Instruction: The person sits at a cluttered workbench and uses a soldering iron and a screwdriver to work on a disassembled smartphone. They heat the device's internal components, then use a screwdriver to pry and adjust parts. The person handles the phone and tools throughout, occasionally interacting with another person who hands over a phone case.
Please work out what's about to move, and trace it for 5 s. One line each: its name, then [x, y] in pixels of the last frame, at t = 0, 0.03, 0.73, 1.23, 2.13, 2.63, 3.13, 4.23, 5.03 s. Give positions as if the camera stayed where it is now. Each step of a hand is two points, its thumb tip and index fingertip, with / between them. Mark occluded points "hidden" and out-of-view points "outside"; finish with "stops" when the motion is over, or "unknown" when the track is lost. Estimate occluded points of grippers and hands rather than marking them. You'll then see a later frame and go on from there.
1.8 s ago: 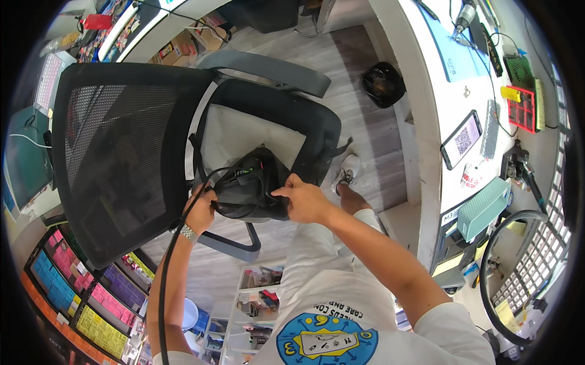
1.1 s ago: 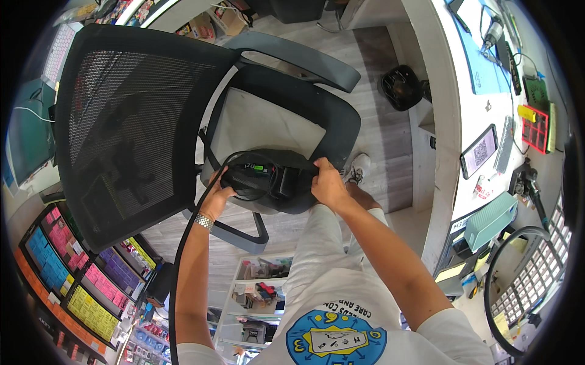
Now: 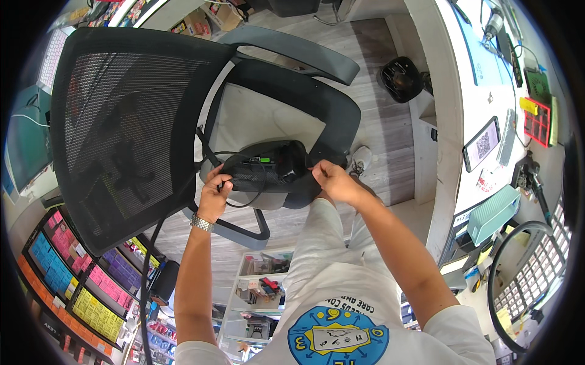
black waist bag: [265, 167] [265, 167] [265, 163] [261, 168] [261, 165] [262, 164] [273, 156] [287, 158] [290, 158]
left hand: [232, 181]/[233, 178] [233, 182]/[233, 179] [229, 176]/[219, 173] [271, 187]/[273, 186] [270, 196]/[273, 193] [287, 190]/[266, 181] [289, 177]/[253, 165] [280, 148]/[283, 136] [290, 150]/[284, 144]
right hand: [310, 176]/[311, 176] [310, 173]/[311, 173] [303, 177]/[304, 174] [301, 183]/[279, 167] [280, 185]/[282, 162] [288, 171]/[291, 156] [322, 152]/[322, 139] [304, 146]/[307, 143] [300, 138]/[298, 132]

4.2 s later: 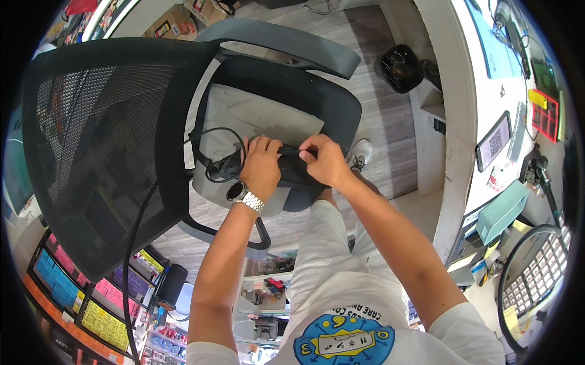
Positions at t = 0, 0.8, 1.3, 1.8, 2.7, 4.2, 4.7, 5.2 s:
black waist bag: [283, 166] [287, 167] [289, 167] [283, 165] [284, 168] [202, 211] hidden hidden
left hand: [276, 156]/[277, 142] [286, 157]/[279, 152] [285, 152]/[283, 141] [282, 177]/[280, 160] [280, 227]/[268, 212] [190, 179]/[193, 157] [249, 240]/[241, 230] [242, 222]/[233, 210]
right hand: [301, 152]/[305, 148] [297, 143]/[294, 137] [297, 145]/[294, 141] [302, 180]/[308, 155] [315, 169]/[311, 160] [376, 271]/[375, 269] [359, 279]/[354, 276] [348, 296]/[341, 291]

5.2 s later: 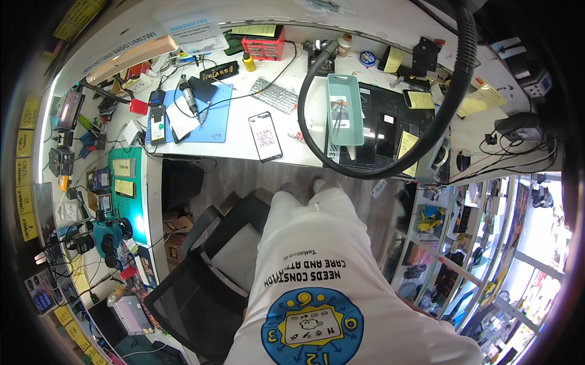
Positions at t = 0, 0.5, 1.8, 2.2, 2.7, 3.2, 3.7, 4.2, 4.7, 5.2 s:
black waist bag: hidden hidden [321, 204] [332, 217] [335, 217] hidden hidden hidden hidden hidden
left hand: [260, 291]/[255, 290] [251, 287]/[245, 284] [316, 218]/[320, 189] [328, 219]/[335, 195] [333, 223]/[336, 205] [330, 223]/[332, 203] [264, 242]/[272, 239] [257, 298]/[263, 293] [217, 255]/[236, 256] [103, 294]/[114, 273]
right hand: [378, 268]/[377, 269] [386, 240]/[378, 237] [350, 225]/[352, 221] [346, 225]/[346, 221] [346, 221]/[345, 218] [338, 216]/[335, 210] [341, 220]/[339, 214] [342, 215]/[340, 213] [335, 205]/[333, 203] [359, 209]/[361, 210]

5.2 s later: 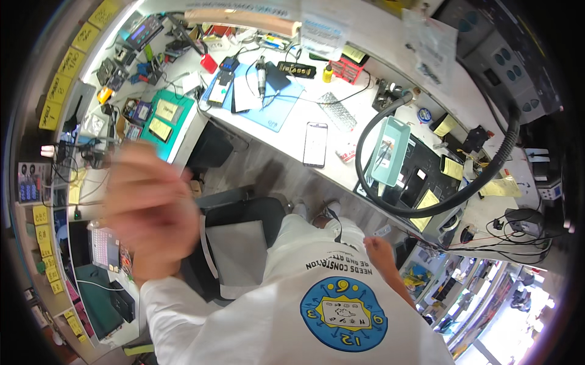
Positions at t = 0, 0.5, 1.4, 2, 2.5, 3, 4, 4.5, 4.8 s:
black mesh office chair: [218, 248] [189, 241] [207, 190] hidden hidden hidden hidden hidden hidden
corded electric screwdriver: [261, 77] [261, 77] [261, 77] [261, 77] [262, 74] [310, 85] [317, 130] [313, 132] [311, 135]
opened smartphone with exposed battery: [220, 89] [220, 89] [220, 89] [220, 89] [219, 88] [218, 99] [261, 110] stops
left hand: [145, 221]/[167, 205] [244, 213]/[231, 197] [209, 186]/[200, 180] [208, 118]/[203, 112] [222, 96]/[208, 92] [221, 100]/[223, 95] unknown
right hand: [366, 240]/[366, 241] [368, 240]/[368, 243] [256, 89]/[261, 85] [263, 101]/[273, 97] [257, 83]/[271, 79] [303, 82]/[310, 79] [305, 123]/[333, 128] [302, 126]/[323, 128] [303, 127]/[323, 131]

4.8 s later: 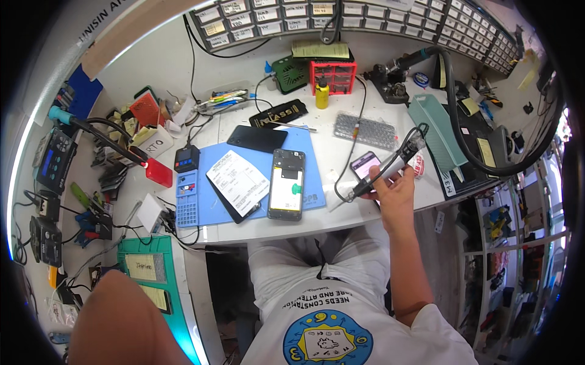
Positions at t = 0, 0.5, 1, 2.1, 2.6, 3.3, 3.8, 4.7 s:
corded electric screwdriver: [386, 172] [395, 169] [363, 143] [358, 146] [366, 140] [365, 140] [364, 138] [351, 128]
opened smartphone with exposed battery: [287, 184] [294, 183] [304, 195] [302, 198] stops
right hand: [371, 167]/[388, 160] [392, 161]/[391, 164] [343, 144]/[360, 133] [329, 153]/[351, 143] [340, 143]/[361, 136] [341, 144]/[362, 136] [339, 143]/[360, 133] [324, 135]/[346, 125]

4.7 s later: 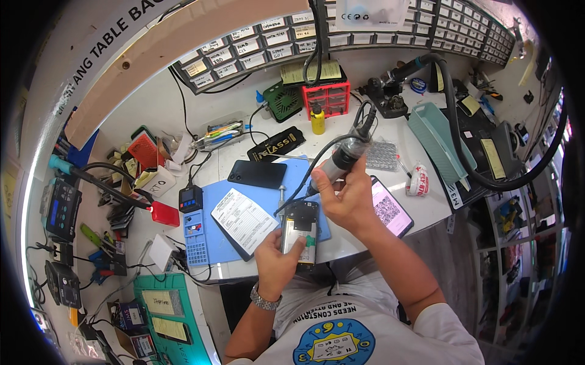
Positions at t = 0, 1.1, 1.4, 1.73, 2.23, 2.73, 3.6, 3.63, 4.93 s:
corded electric screwdriver: [340, 162] [331, 163] [330, 163] [324, 164] [327, 161] [324, 160] [326, 177] [326, 175] [361, 169]
opened smartphone with exposed battery: [300, 234] [300, 233] [300, 234] [299, 234] [300, 233] [300, 233] [302, 237] [301, 236] [251, 219]
left hand: [303, 239]/[291, 232] [304, 239]/[292, 230] [304, 239]/[291, 231] [303, 239]/[292, 231] [304, 239]/[292, 230] [304, 239]/[291, 231] [305, 242]/[291, 233] [304, 241]/[291, 232] [252, 222]/[240, 218]
right hand: [313, 174]/[336, 156] [305, 178]/[326, 160] [304, 179]/[325, 160] [297, 179]/[319, 161] [300, 175]/[322, 156] [300, 174]/[320, 156] [297, 194]/[320, 174] [297, 193]/[319, 173] [339, 171]/[355, 157]

